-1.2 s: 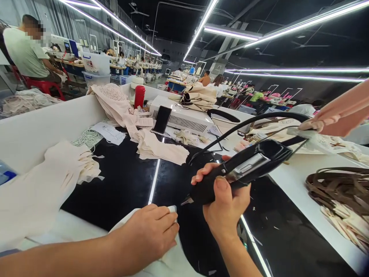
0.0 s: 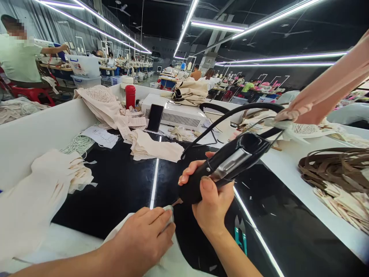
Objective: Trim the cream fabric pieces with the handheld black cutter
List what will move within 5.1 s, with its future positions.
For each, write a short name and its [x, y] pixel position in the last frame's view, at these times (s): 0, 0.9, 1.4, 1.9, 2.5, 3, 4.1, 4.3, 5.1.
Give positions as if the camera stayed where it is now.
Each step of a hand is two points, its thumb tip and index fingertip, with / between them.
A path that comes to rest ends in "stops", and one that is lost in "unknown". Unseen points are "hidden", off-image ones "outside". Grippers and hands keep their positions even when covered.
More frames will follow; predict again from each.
black handheld cutter: [224, 166] [225, 165] [221, 165] [218, 164] [219, 167] [259, 192] [261, 198] [256, 197] [269, 209]
cream fabric piece: [164, 258] [162, 256] [162, 257] [163, 257] [158, 258] [146, 212] [134, 208] stops
left hand: [173, 233]/[173, 224] [167, 231]/[171, 223] [167, 231]/[171, 222] [168, 229]/[171, 222] [169, 226]/[170, 221] [164, 218]/[169, 214] [179, 254]/[177, 233] [178, 254]/[177, 233] [173, 239]/[173, 229]
right hand: [200, 173]/[205, 161] [202, 171]/[207, 158] [197, 170]/[203, 162] [194, 170]/[199, 162] [194, 171]/[199, 164] [227, 198]/[230, 176] [229, 206]/[231, 183] [225, 200]/[229, 182] [232, 213]/[235, 189]

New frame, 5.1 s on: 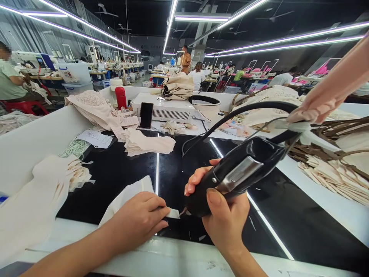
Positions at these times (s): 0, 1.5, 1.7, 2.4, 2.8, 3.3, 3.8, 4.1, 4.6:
black handheld cutter: [234, 175] [210, 164] [209, 163] [222, 167] [224, 171] [215, 170] [227, 174] [225, 169] [214, 156]
cream fabric piece: [131, 197] [131, 197] [131, 197] [131, 196] [131, 196] [131, 196] [131, 196] [151, 198] [148, 220]
left hand: [169, 221]/[170, 213] [161, 209]/[165, 212] [161, 209]/[165, 212] [161, 209]/[165, 213] [161, 209]/[165, 212] [161, 208]/[165, 212] [160, 208]/[165, 212] [152, 199]/[157, 201] [148, 207]/[152, 212]
right hand: [205, 183]/[211, 165] [185, 170]/[193, 156] [186, 169]/[194, 159] [196, 172]/[205, 158] [197, 177]/[204, 160] [192, 177]/[200, 162] [199, 178]/[207, 163] [199, 174]/[208, 165] [193, 160]/[200, 158]

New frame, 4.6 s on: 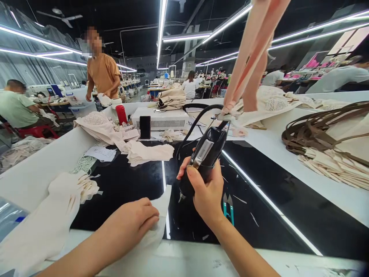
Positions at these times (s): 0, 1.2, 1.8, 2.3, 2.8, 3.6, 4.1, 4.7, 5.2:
black handheld cutter: [203, 158] [182, 156] [184, 159] [184, 160] [187, 164] hidden hidden [196, 164] [204, 167]
cream fabric piece: [155, 227] [146, 227] [146, 228] [146, 228] [147, 229] [166, 185] [158, 201] [144, 226] [147, 229]
left hand: [153, 214]/[158, 219] [157, 217]/[159, 204] [158, 218]/[159, 204] [158, 218]/[161, 205] [158, 222]/[162, 204] [163, 205]/[160, 195] unknown
right hand: [185, 163]/[192, 160] [164, 163]/[172, 159] [166, 166]/[172, 163] [167, 167]/[174, 160] [169, 171]/[173, 166] unknown

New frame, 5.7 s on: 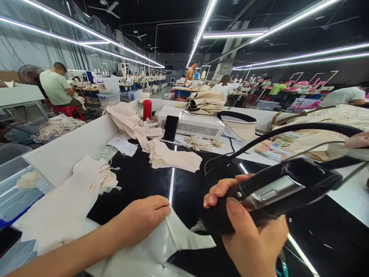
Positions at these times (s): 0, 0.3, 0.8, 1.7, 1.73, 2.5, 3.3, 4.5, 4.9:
black handheld cutter: [268, 196] [226, 169] [222, 169] [242, 177] [242, 178] [226, 174] [217, 173] [256, 193] [272, 207]
cream fabric piece: [156, 245] [160, 247] [160, 247] [158, 252] [158, 252] [158, 250] [155, 250] [157, 248] [164, 239]
left hand: [162, 212]/[170, 213] [162, 213]/[171, 215] [161, 212]/[171, 215] [169, 220]/[174, 224] [170, 221]/[174, 225] [169, 225]/[175, 225] [168, 224]/[174, 224] [171, 225]/[175, 225] [172, 231]/[176, 234]
right hand: [225, 192]/[236, 181] [193, 168]/[204, 161] [190, 166]/[200, 162] [207, 174]/[221, 168] [206, 174]/[220, 168] [197, 174]/[211, 170] [190, 174]/[205, 173] [221, 191]/[235, 181] [232, 203]/[250, 194]

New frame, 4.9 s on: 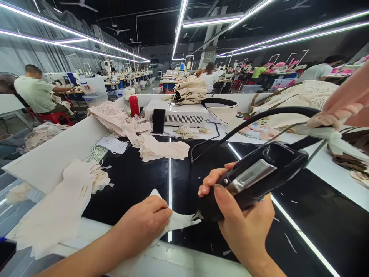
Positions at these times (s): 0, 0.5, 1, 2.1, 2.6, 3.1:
black handheld cutter: [251, 179] [218, 170] [229, 172] [231, 175] [250, 163] [270, 149]
cream fabric piece: [161, 225] [163, 227] [163, 227] [151, 213] [159, 227] [174, 174]
left hand: [168, 216]/[172, 219] [163, 220]/[174, 221] [162, 220]/[174, 221] [171, 229]/[183, 226] [173, 212]/[170, 211] [166, 143]/[168, 141]
right hand: [211, 180]/[227, 170] [186, 172]/[202, 166] [192, 174]/[207, 167] [198, 178]/[214, 173] unknown

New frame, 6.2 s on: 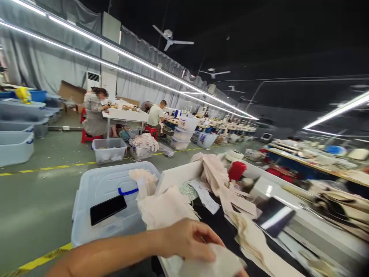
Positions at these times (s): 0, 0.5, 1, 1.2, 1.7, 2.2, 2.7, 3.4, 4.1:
cream fabric piece: [213, 263] outside outside outside outside outside outside outside outside

